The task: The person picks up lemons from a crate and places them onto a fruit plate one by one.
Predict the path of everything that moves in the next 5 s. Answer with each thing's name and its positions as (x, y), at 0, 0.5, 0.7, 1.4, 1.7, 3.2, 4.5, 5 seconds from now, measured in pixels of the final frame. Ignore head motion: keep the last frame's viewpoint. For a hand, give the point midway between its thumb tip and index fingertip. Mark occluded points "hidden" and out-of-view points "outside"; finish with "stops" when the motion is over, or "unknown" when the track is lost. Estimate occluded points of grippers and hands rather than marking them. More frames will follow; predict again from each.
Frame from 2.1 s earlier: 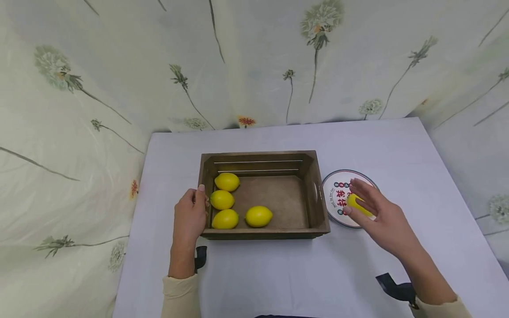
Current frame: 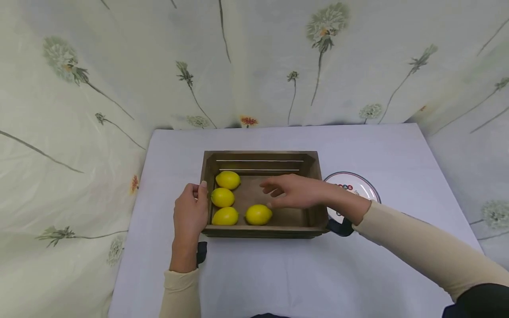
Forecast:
yellow lemon: (258, 215) (258, 215) (258, 215) (257, 215) (258, 214) (257, 213) (264, 207) (265, 205)
right hand: (274, 194) (262, 198) (261, 199) (260, 209) (260, 209) (263, 211) (272, 207) (272, 206)

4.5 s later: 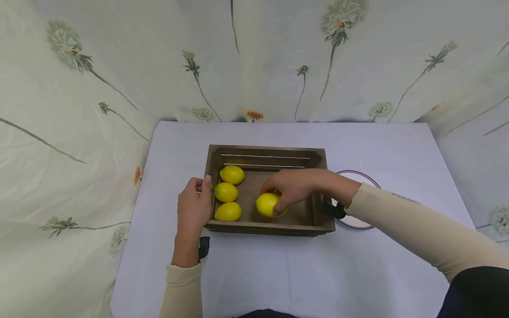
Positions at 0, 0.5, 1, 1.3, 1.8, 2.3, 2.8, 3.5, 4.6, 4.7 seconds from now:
yellow lemon: (270, 205) (271, 203) (278, 202) (286, 204) (305, 202) (325, 203) (354, 196) (381, 182) (380, 190) (380, 190)
right hand: (278, 205) (277, 204) (285, 204) (293, 205) (307, 203) (326, 205) (355, 199) (383, 184) (382, 188) (382, 188)

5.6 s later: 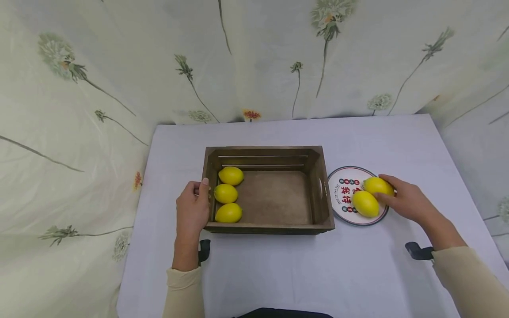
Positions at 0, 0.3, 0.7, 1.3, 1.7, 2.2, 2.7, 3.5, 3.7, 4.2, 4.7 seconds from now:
right hand: (381, 185) (383, 184) (384, 182) (384, 180) (377, 178) (368, 176) (358, 178) (318, 182) (307, 184) (278, 191) (253, 198)

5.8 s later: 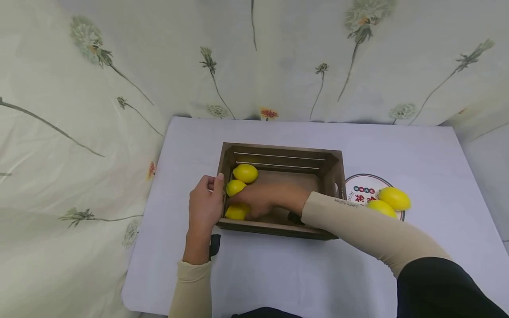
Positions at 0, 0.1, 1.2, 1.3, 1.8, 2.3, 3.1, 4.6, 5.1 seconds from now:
yellow lemon: (238, 212) (237, 212) (237, 213) (237, 213) (239, 213) (245, 211) (268, 203) (334, 208) (356, 202)
right hand: (248, 212) (248, 213) (252, 213) (253, 213) (253, 213) (257, 209) (277, 203) (340, 207) (363, 204)

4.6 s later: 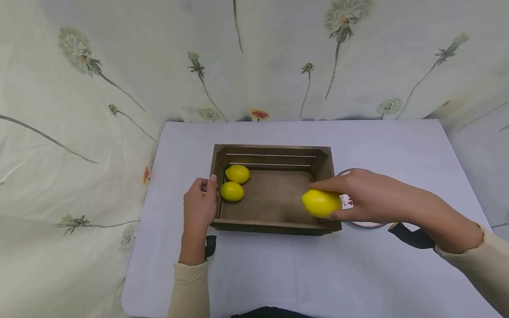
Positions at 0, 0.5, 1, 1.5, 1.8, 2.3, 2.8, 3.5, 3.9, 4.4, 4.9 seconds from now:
yellow lemon: (321, 202) (344, 196) (364, 191) (364, 200) (360, 205) (357, 209) stops
right hand: (327, 202) (350, 198) (368, 194) (368, 201) (365, 206) (361, 211) (360, 213) (361, 213) (362, 213) (363, 212) (366, 213)

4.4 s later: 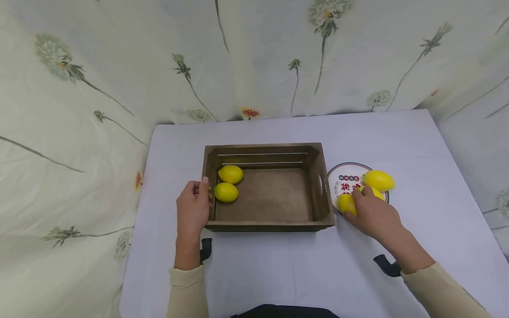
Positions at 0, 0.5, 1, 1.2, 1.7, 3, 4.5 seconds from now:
right hand: (356, 206) (359, 207) (362, 205) (363, 204) (366, 195) (337, 179) (259, 186)

